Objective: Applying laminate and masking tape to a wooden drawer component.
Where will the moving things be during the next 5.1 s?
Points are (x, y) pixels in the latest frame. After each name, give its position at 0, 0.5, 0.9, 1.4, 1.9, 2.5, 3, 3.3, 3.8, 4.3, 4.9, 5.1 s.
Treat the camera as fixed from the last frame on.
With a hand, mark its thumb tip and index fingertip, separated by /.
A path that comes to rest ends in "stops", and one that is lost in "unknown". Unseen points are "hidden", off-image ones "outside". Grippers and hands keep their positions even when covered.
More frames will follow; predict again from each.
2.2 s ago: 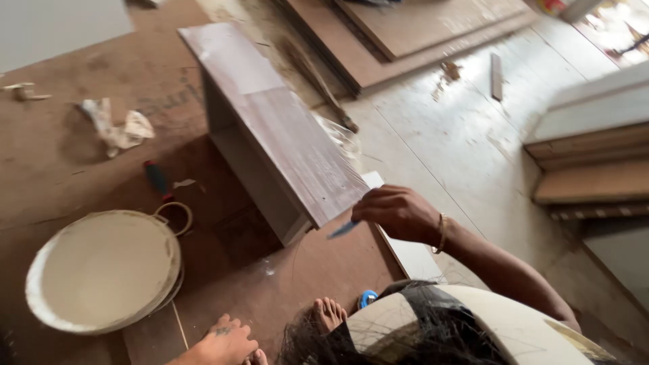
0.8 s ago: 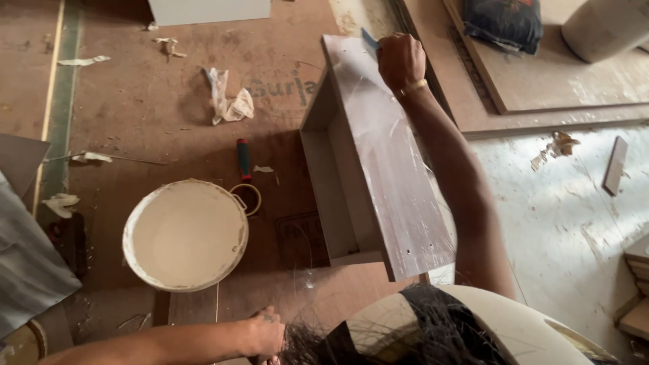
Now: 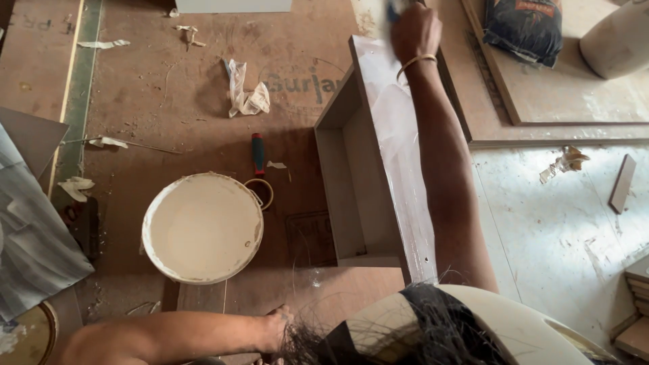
blue plastic glue spreader: (392, 14) (394, 13) (385, 24) (393, 40) (426, 168) (380, 105) (392, 187) (414, 146) (415, 149) (439, 295) (474, 192) (436, 152)
right hand: (401, 20)/(399, 25) (411, 11)/(408, 21) (398, 24)/(398, 30) (408, 34)/(406, 39) (451, 156)/(443, 163) (396, 106)/(394, 110) (425, 182)/(414, 183) (437, 153)/(435, 156) (438, 145)/(431, 146) (466, 290)/(456, 292) (487, 189)/(480, 189) (454, 150)/(451, 150)

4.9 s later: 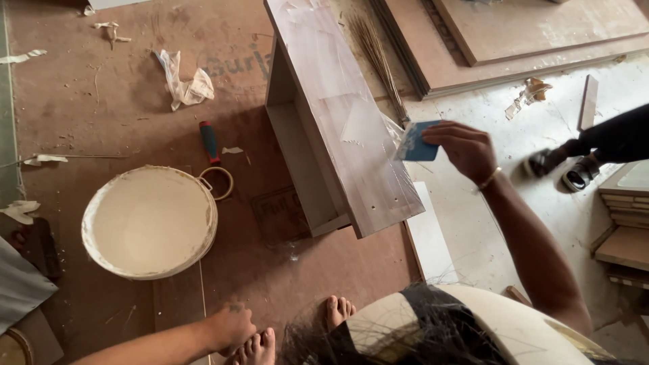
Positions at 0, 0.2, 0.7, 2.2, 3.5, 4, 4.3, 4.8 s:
blue plastic glue spreader: (418, 142) (374, 108) (421, 233) (385, 190) (363, 221) (361, 173) (357, 237) (392, 174)
right hand: (430, 137)/(423, 138) (391, 103)/(388, 104) (448, 216)/(433, 222) (401, 206)/(404, 197) (394, 223)/(389, 222) (385, 181)/(383, 179) (374, 240)/(371, 238) (407, 169)/(404, 173)

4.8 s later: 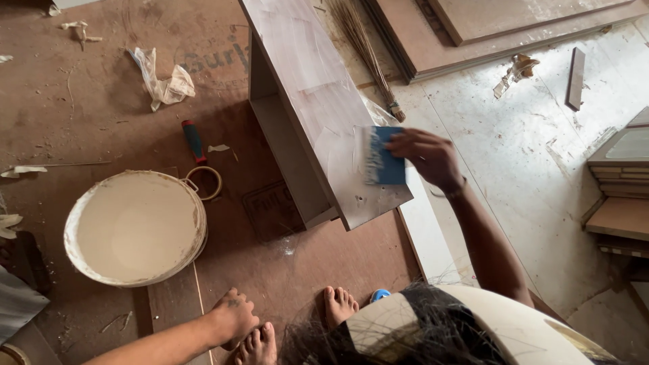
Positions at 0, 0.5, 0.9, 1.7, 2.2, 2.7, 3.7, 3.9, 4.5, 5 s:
blue plastic glue spreader: (383, 155) (372, 130) (423, 201) (290, 145) (290, 152) (316, 204) (411, 136) (404, 112) (355, 104) (411, 93)
left hand: (232, 337)/(240, 326) (242, 331)/(246, 327) (235, 331)/(241, 326) (235, 339)/(238, 333) (233, 333)/(240, 325) (224, 332)/(230, 324) (221, 328)/(229, 320) (219, 330)/(225, 324) stops
right hand: (398, 150)/(395, 155) (394, 123)/(389, 122) (454, 194)/(437, 197) (319, 142)/(321, 146) (319, 143)/(318, 148) (347, 194)/(344, 192) (422, 153)/(424, 139) (406, 118)/(409, 109) (368, 103)/(367, 105) (422, 102)/(420, 96)

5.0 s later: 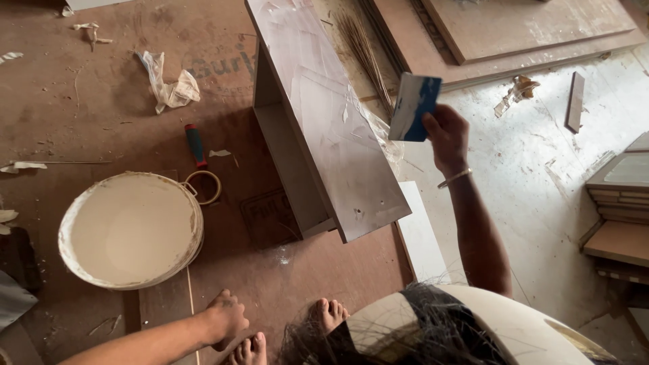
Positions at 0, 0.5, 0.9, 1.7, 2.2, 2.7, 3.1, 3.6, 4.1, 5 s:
blue plastic glue spreader: (415, 107) (408, 132) (338, 80) (318, 35) (267, 28) (290, 65) (259, 193) (168, 176) (168, 170) (208, 172)
left hand: (219, 336)/(228, 329) (221, 334)/(230, 326) (220, 334)/(228, 326) (213, 337)/(224, 327) (202, 338)/(212, 332) (206, 340)/(216, 327) (206, 336)/(213, 326) (232, 327)/(233, 315) (193, 328)/(202, 304) outside
right hand: (425, 116)/(423, 111) (418, 135)/(419, 134) (360, 65)/(355, 69) (335, 43)/(336, 42) (288, 19)/(286, 21) (309, 74)/(307, 78) (291, 182)/(293, 177) (174, 159)/(172, 145) (188, 163)/(187, 161) (234, 166)/(228, 162)

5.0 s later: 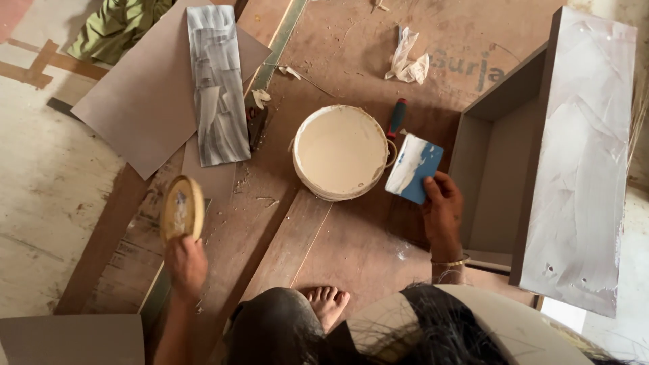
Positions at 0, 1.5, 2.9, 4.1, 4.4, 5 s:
blue plastic glue spreader: (414, 169) (380, 148) stops
round gold bucket lid: (182, 211) (371, 147) stops
long grey laminate strip: (218, 86) (224, 85) (211, 41) outside outside (638, 143)
left hand: (202, 239)/(195, 240) (256, 158)/(211, 136) (217, 145)/(189, 116) (643, 118)/outside (598, 50)/(590, 2) (596, 90)/(599, 53)
right hand: (430, 178)/(426, 172) (415, 174)/(419, 165) (358, 192)/(373, 156) outside (625, 188)/outside (572, 201)/outside

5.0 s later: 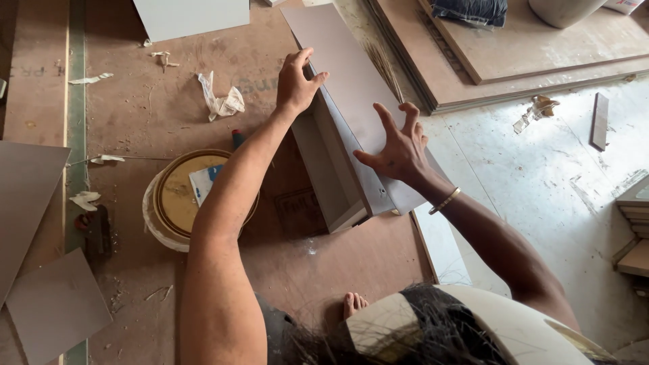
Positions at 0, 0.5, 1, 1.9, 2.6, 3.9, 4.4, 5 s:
long grey laminate strip: (358, 106) (348, 104) (348, 104) (348, 107) (374, 131) stops
left hand: (326, 73)/(311, 47) (328, 75)/(317, 52) (325, 76)/(319, 59) (323, 78)/(319, 64) (293, 84)/(279, 71) (337, 97)/(319, 69) (338, 102)/(320, 74) (349, 99)/(333, 73)
right hand: (359, 159)/(377, 107) (350, 155)/(372, 109) (344, 155)/(369, 109) (339, 157)/(364, 114) (424, 123)/(428, 117) (362, 171)/(367, 135) (364, 173)/(368, 138) (369, 186)/(370, 144)

